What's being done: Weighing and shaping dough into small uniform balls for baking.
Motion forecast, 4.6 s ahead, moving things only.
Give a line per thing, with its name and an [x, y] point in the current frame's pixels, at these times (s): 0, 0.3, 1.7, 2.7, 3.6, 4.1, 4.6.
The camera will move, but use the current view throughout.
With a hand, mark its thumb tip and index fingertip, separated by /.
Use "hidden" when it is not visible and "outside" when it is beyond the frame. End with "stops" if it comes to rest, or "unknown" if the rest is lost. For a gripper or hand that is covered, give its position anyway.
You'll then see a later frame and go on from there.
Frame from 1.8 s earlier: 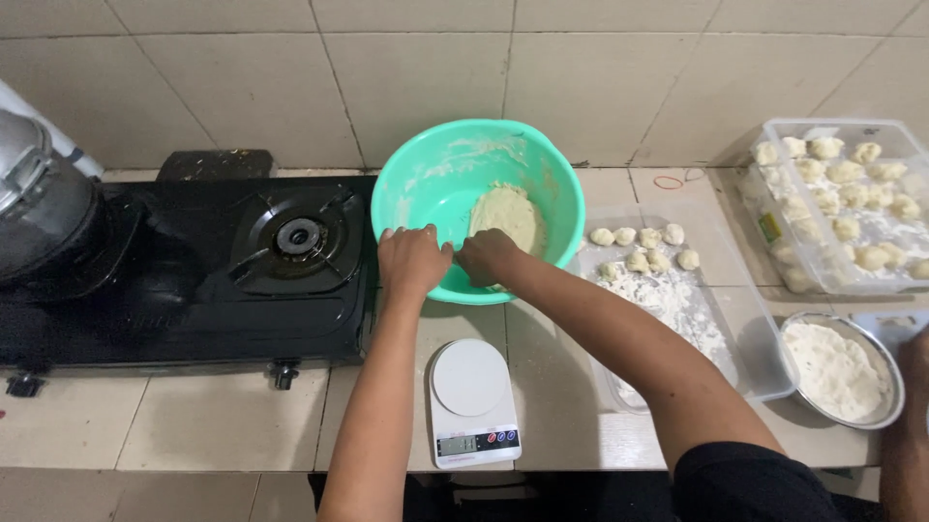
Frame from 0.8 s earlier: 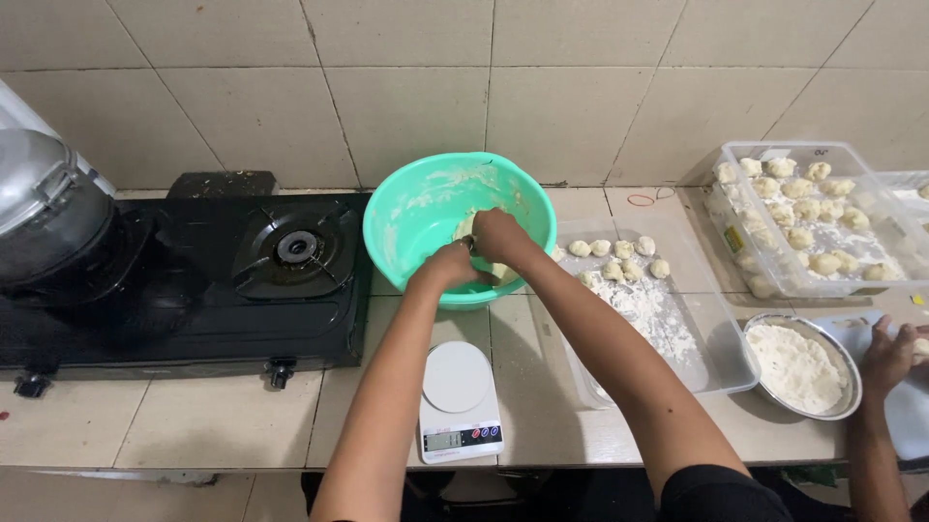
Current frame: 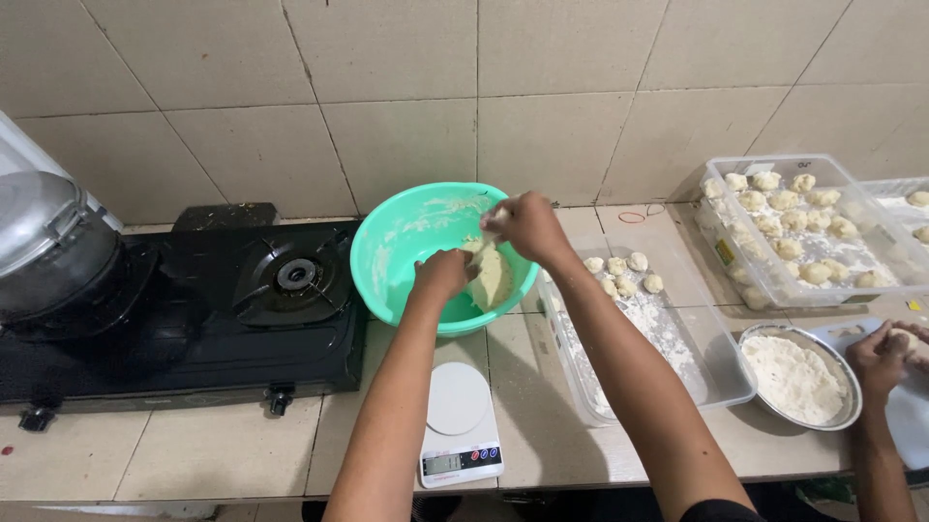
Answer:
pale dough ball: [495, 219] [514, 187] hidden [430, 446] [444, 387] stops
left hand: [479, 269]/[473, 261] [480, 258]/[452, 248] [466, 409]/[481, 355] [342, 388]/[365, 354] [386, 382]/[397, 382] [359, 385]/[370, 384] [385, 383]/[390, 380]
right hand: [481, 223]/[485, 220] [533, 155]/[508, 170] [483, 357]/[487, 291] [442, 457]/[418, 423] [455, 392]/[463, 347] [520, 356]/[531, 362] [501, 371]/[494, 366]

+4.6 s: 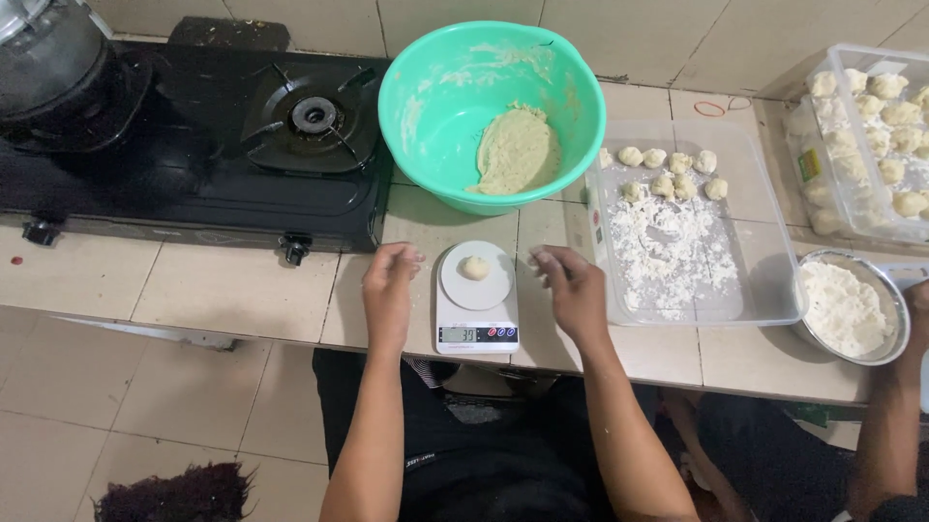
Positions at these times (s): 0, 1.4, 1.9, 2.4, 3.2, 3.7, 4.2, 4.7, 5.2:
small dough scrap: hidden [549, 249] [590, 243] [506, 264] [513, 260] [553, 255] [579, 247] [534, 254] [545, 253]
left hand: [414, 252]/[419, 250] [437, 266]/[420, 224] [338, 256]/[332, 234] [466, 280]/[469, 253] [486, 277]/[493, 269] [465, 267]/[477, 259] [393, 247]/[389, 240] [434, 262]/[435, 247] [485, 279]/[491, 267]
right hand: [540, 259]/[532, 253] [550, 265]/[550, 245] [617, 249]/[592, 236] [502, 265]/[498, 255] [513, 263]/[510, 257] [560, 253]/[547, 247] [591, 246]/[574, 239] [532, 268]/[532, 247] [499, 276]/[499, 267]

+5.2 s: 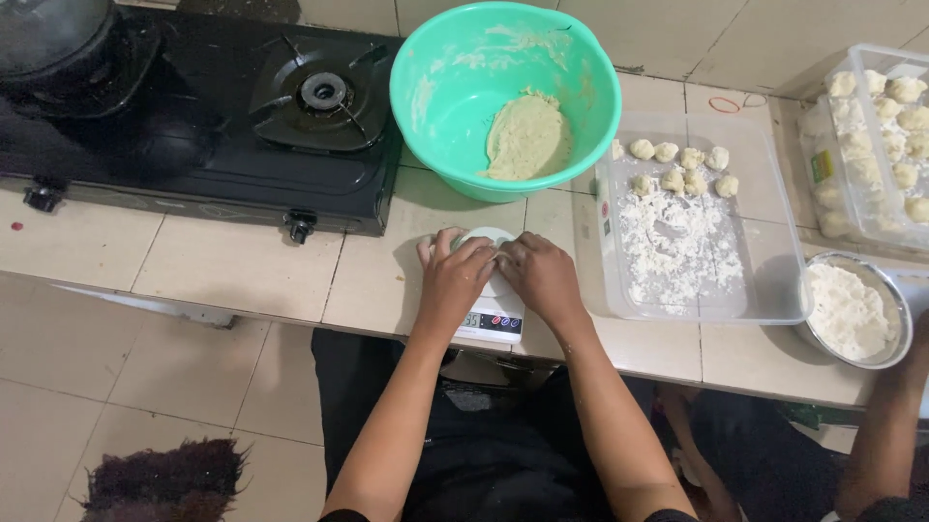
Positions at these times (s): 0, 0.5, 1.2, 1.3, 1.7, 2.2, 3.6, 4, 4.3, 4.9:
small dough scrap: [552, 240] [563, 240] [571, 237] [566, 237] [545, 242] hidden [566, 235] [529, 225] [530, 230] [531, 241]
left hand: [490, 264]/[496, 253] [481, 254]/[489, 249] [396, 226]/[388, 219] [394, 228]/[387, 221] [426, 236]/[426, 229] [493, 263]/[500, 252] [391, 225]/[380, 211] [447, 226]/[450, 203] [443, 218]/[462, 228] [442, 228]/[489, 196]
right hand: [503, 262]/[504, 253] [566, 242]/[560, 236] [574, 246]/[572, 235] [568, 248]/[568, 236] [536, 266]/[548, 239] [507, 260]/[507, 251] [569, 243]/[564, 235] [515, 285]/[538, 227] [466, 366]/[451, 275] [474, 317]/[474, 229]

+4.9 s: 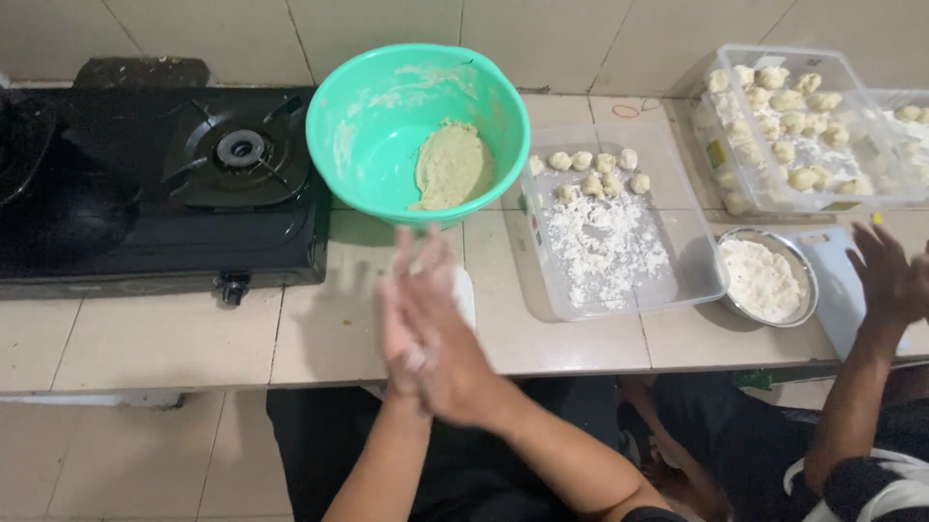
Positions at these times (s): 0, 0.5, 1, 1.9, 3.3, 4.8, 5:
pale dough ball: [426, 279] [426, 279] [426, 279] [516, 228] [659, 220] stops
small dough scrap: [452, 267] [453, 277] [372, 186] [372, 186] hidden hidden hidden
left hand: [370, 267]/[413, 229] [288, 271]/[312, 238] [330, 284]/[345, 275] [334, 284]/[342, 280] [344, 289]/[353, 286] [391, 173]/[390, 165] [408, 180]/[405, 162]
right hand: [408, 350]/[398, 264] [445, 281]/[462, 248] [467, 134]/[463, 130] [526, 211]/[510, 210] [391, 187]/[365, 164] [447, 209]/[442, 203] [448, 194]/[442, 189]

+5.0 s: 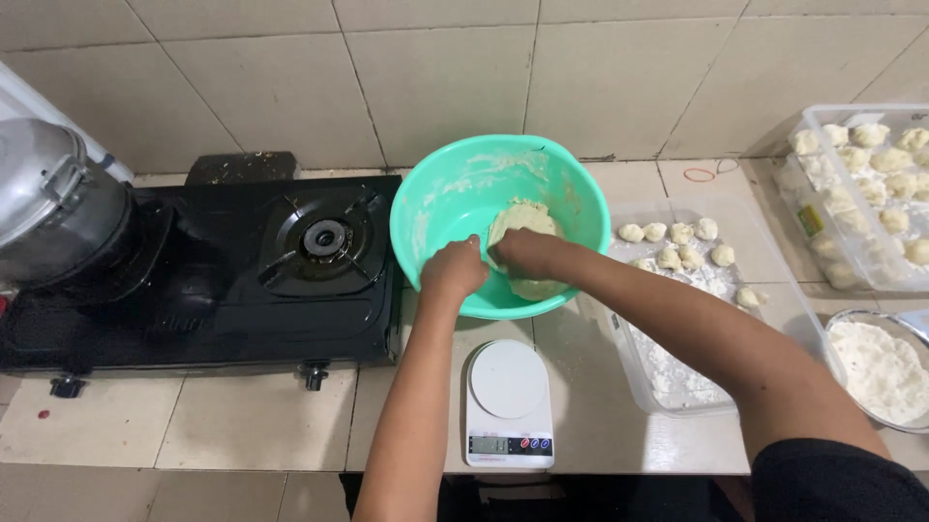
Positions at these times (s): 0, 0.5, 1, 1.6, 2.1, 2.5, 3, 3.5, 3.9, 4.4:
pale dough ball: hidden [544, 196] [539, 201] [499, 332] [503, 365] [506, 394] [511, 433] [482, 431] [506, 378] [506, 382]
left hand: [479, 265]/[475, 243] [541, 233]/[527, 218] [499, 161]/[519, 145] [469, 282]/[497, 302] [496, 367]/[550, 320] [513, 401]/[543, 347] [481, 385]/[450, 333] [414, 381]/[413, 334] [408, 368]/[424, 353] [404, 369]/[420, 364]
right hand: [515, 270]/[509, 264] [533, 206]/[534, 189] [585, 148]/[536, 169] [504, 339]/[547, 263] [547, 362]/[557, 298] [534, 415]/[551, 337] [529, 455]/[511, 389] [494, 452]/[477, 411] [504, 393]/[513, 361] [559, 355]/[564, 341]

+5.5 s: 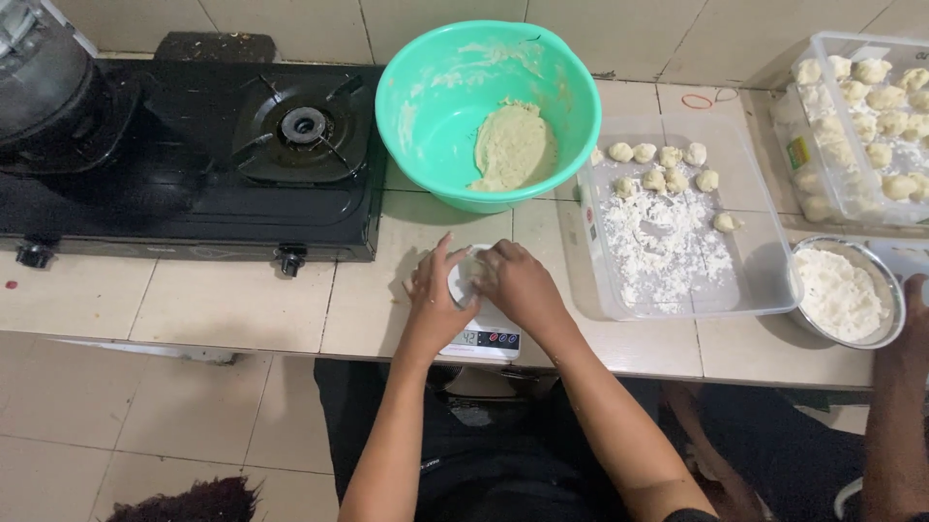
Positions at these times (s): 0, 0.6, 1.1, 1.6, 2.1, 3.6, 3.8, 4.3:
small dough scrap: hidden [499, 259] [542, 246] [566, 247] [530, 257] [588, 243] [638, 248] [641, 254]
left hand: [474, 300]/[457, 237] [488, 275]/[491, 267] [476, 272]/[481, 263] [404, 255]/[406, 250] [434, 265]/[433, 262] [465, 269]/[459, 235] [366, 256]/[377, 236] [376, 261]/[381, 252]
right hand: [479, 282]/[479, 258] [498, 261]/[499, 253] [541, 251]/[543, 243] [565, 252]/[561, 247] [524, 265]/[529, 252] [593, 249]/[586, 239] [648, 258]/[637, 245] [638, 268]/[640, 257]

